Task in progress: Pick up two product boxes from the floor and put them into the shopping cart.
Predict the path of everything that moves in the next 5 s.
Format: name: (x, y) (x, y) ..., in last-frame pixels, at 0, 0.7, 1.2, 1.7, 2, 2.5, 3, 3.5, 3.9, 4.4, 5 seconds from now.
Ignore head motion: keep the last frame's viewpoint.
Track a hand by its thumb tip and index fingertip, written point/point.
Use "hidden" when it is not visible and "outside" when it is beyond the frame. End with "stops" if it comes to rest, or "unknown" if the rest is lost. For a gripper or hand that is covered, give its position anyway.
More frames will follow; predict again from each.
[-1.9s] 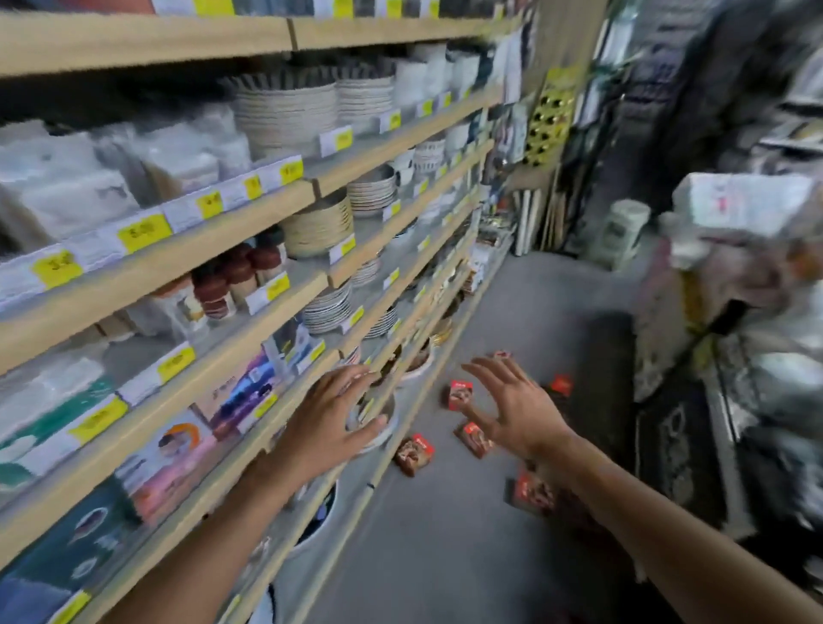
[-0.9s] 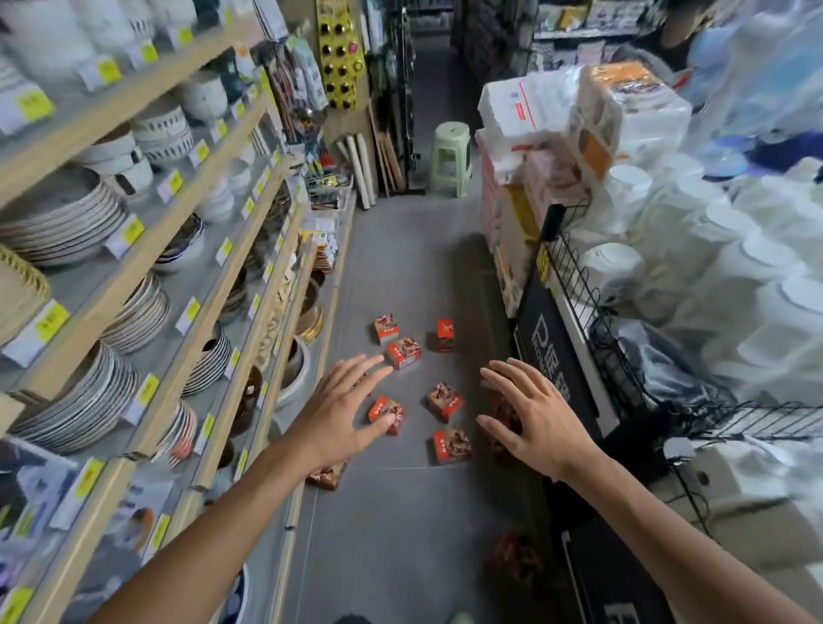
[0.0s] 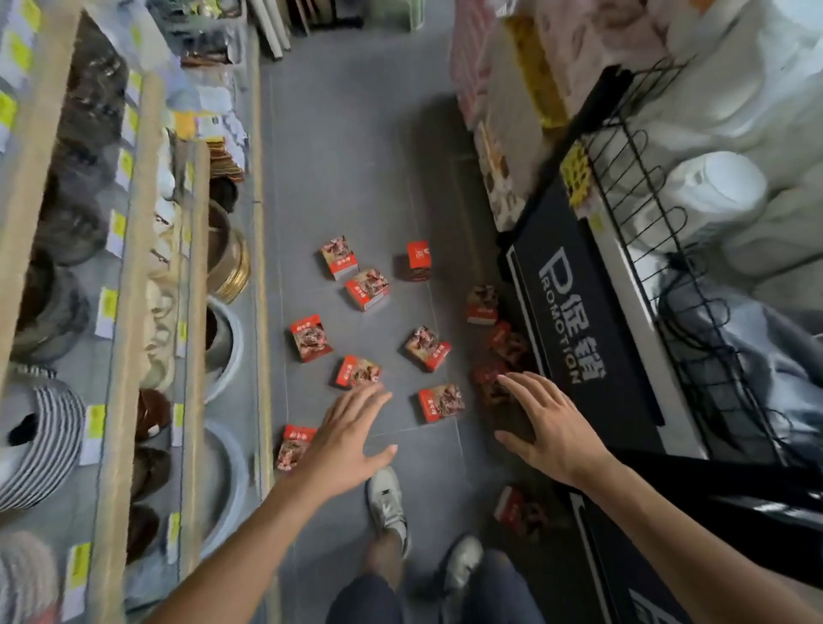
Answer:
red snack box with steak picture: (441, 403) (441, 403) (441, 403) (446, 405) (445, 405) (448, 402) (452, 394) (492, 328) (572, 313) outside hidden
red snack box with steak picture: (490, 382) (490, 382) (490, 382) (493, 382) (492, 381) (485, 378) (494, 372) (585, 318) (744, 364) hidden hidden
left hand: (398, 443)/(391, 391) (450, 421)/(439, 382) (438, 423)/(426, 381) (441, 429)/(429, 388) (437, 429)/(429, 390) (441, 424)/(432, 386) (442, 418)/(444, 375) (473, 366)/(481, 294) (537, 371)/(574, 256) outside unknown
right hand: (498, 430)/(504, 374) (508, 414)/(520, 387) (489, 405)/(516, 381) (486, 405)/(517, 383) (488, 406)/(515, 380) (479, 399)/(507, 370) (488, 396)/(516, 361) (560, 360)/(620, 304) (654, 413)/(798, 332) outside unknown

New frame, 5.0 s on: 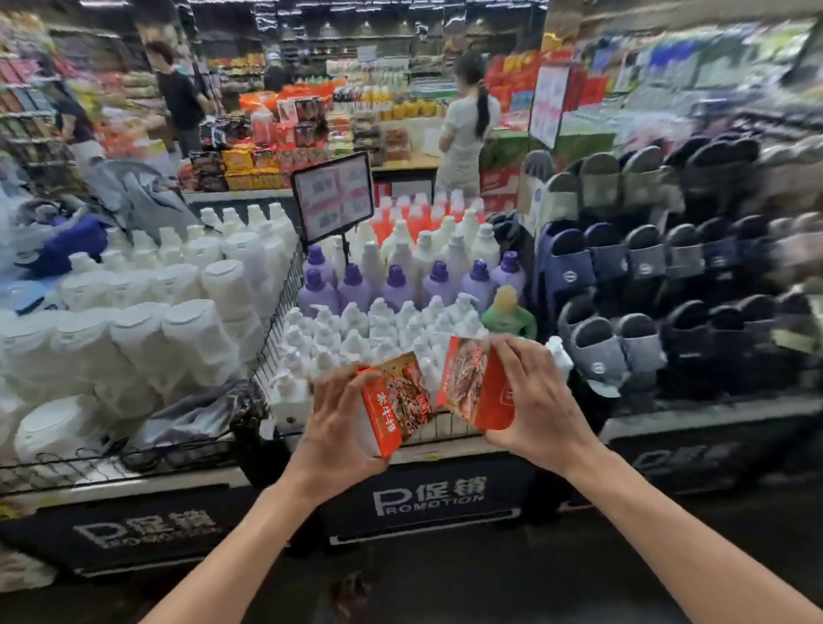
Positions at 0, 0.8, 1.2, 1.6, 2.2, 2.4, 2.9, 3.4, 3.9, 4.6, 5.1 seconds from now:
red snack box with steak picture: (393, 404) (762, 426) outside outside outside outside outside outside outside outside outside
red snack box with steak picture: (476, 382) outside outside outside outside outside outside outside outside outside outside
left hand: (390, 457)/(371, 375) (737, 467)/(760, 392) outside outside outside outside outside outside outside outside outside
right hand: (473, 426)/(488, 339) outside outside outside outside outside outside outside outside outside outside

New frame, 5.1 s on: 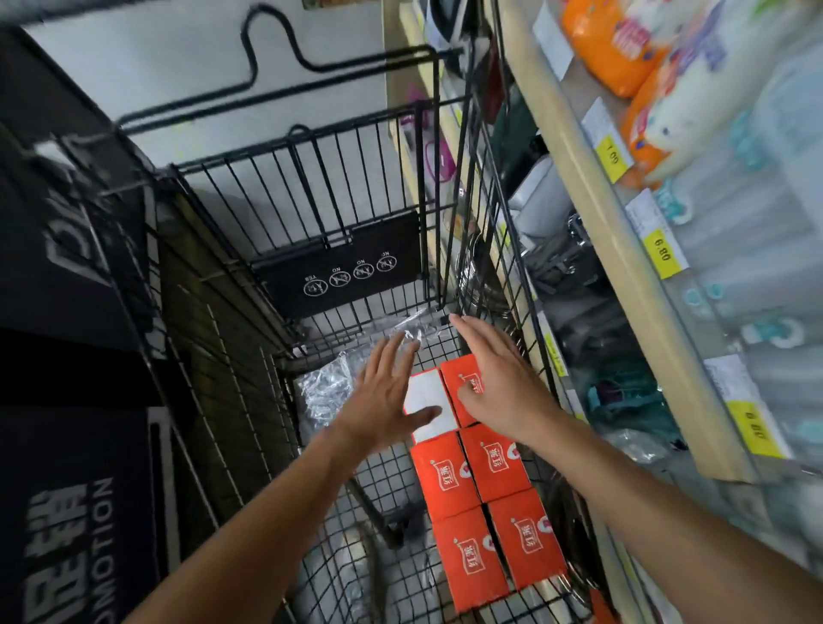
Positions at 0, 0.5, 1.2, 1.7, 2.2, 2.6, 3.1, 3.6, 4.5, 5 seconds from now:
left hand: (443, 408)/(417, 336) (309, 515)/(360, 248) unknown
right hand: (461, 385)/(455, 309) (501, 449)/(524, 286) unknown

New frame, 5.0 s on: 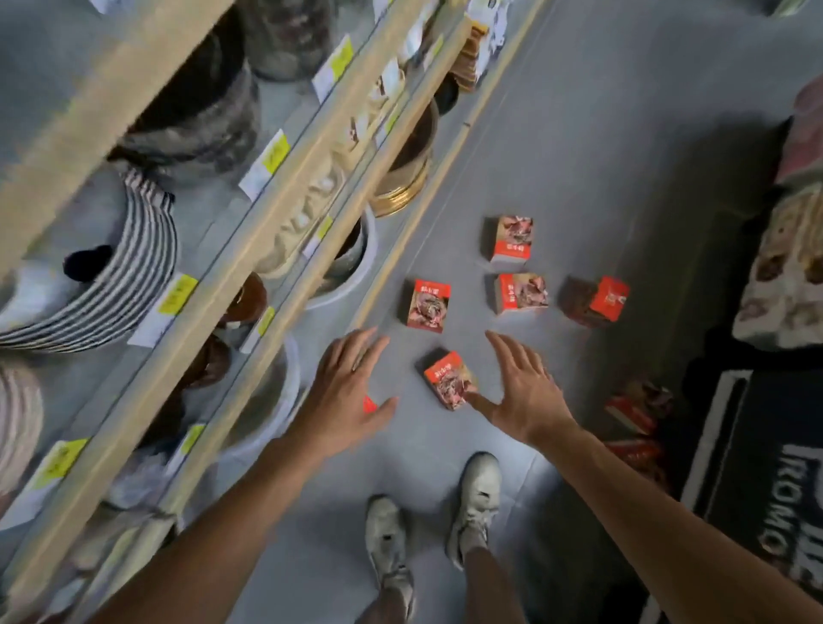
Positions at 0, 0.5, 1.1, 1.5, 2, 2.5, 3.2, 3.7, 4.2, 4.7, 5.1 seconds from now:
red snack box with steak picture: (368, 405) (368, 405) (368, 405) (349, 407) (352, 405) (386, 368) (392, 184) hidden hidden hidden hidden
red snack box with steak picture: (450, 380) (450, 380) (447, 377) (437, 383) (437, 383) (479, 345) outside hidden hidden hidden hidden
left hand: (396, 401)/(384, 341) (407, 412)/(397, 377) (384, 428)/(371, 399) (371, 434)/(343, 393) (369, 432)/(338, 396) (392, 397)/(364, 344) (523, 412)/outside unknown
right hand: (465, 390)/(493, 326) (442, 396)/(466, 355) (439, 402)/(463, 360) (431, 411)/(451, 362) (435, 412)/(450, 361) (474, 381)/(504, 310) unknown

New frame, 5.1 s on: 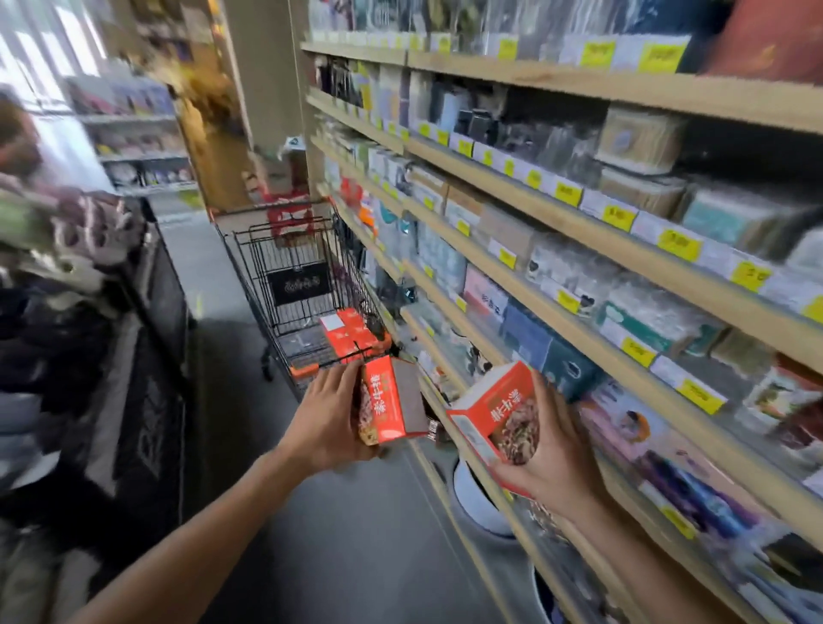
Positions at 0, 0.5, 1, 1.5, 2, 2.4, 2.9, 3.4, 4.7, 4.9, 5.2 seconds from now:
red snack box with steak picture: (391, 400) (288, 324) (285, 273) (279, 247) (273, 254) (288, 288) (300, 327) (303, 332) (298, 333) (298, 336) (298, 328)
red snack box with steak picture: (499, 418) (381, 327) (353, 272) (329, 239) (318, 241) (320, 253) (325, 272) (326, 280) (343, 298) stops
left hand: (382, 451)/(358, 360) (292, 363)/(261, 303) (290, 301)/(261, 260) (284, 272)/(258, 238) (277, 264)/(267, 252) (297, 298)/(291, 283) (314, 330)/(309, 324) (313, 339)/(308, 323) (311, 338)/(303, 323) (310, 343)/(304, 327) (308, 332)/(302, 322)
right hand: (486, 460)/(541, 371) (368, 350)/(403, 285) (344, 286)/(372, 244) (325, 255)/(344, 218) (310, 251)/(331, 223) (315, 262)/(333, 240) (321, 282)/(336, 259) (323, 290)/(335, 266) (337, 310)/(332, 307) (334, 319)/(334, 317) (323, 315)/(327, 314)

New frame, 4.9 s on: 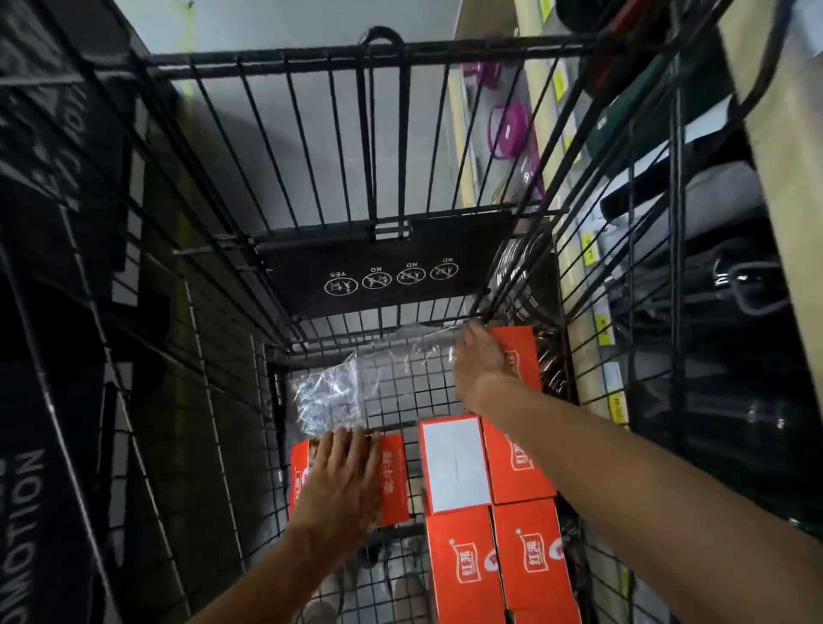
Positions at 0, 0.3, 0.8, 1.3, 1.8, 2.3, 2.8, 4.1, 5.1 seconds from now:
red snack box with steak picture: (350, 481) (350, 474) (359, 445) (405, 418) (440, 367) (466, 376) (467, 372) hidden hidden
left hand: (379, 504)/(376, 427) (381, 486)/(371, 417) (378, 489)/(373, 391) (358, 493)/(362, 332) (401, 421)/(405, 283) (468, 420)/(474, 317) (485, 417)/(478, 322) unknown
right hand: (467, 387)/(470, 355) (442, 379)/(452, 352) (383, 507)/(392, 375) (416, 481)/(452, 353) (481, 443)/(549, 330) (526, 430)/(577, 340) (522, 427)/(549, 340) unknown

